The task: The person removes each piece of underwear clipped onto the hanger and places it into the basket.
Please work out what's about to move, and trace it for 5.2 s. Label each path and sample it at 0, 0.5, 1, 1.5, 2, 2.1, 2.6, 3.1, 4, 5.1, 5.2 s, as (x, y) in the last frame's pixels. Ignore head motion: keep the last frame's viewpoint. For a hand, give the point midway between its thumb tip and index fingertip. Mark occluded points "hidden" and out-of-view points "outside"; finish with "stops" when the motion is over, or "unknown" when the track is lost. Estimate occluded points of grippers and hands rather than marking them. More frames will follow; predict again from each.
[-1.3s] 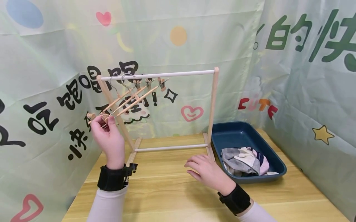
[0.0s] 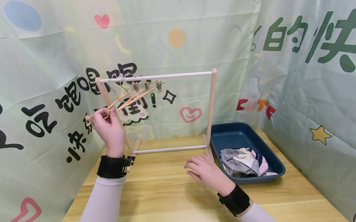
left hand: (113, 109) (114, 108) (117, 108) (117, 110) (120, 111) (121, 111) (123, 112) (122, 111) (123, 107) (153, 123) (155, 125)

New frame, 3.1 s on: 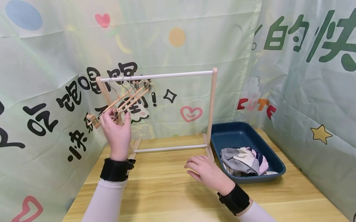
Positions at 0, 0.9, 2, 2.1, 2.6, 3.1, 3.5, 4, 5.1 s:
left hand: (123, 110) (124, 107) (154, 122) (156, 124) (164, 131) (168, 138) (171, 144) (179, 150) unknown
right hand: (189, 172) (189, 172) (190, 171) (190, 170) (190, 170) (191, 169) (192, 167) (195, 162) (198, 159)

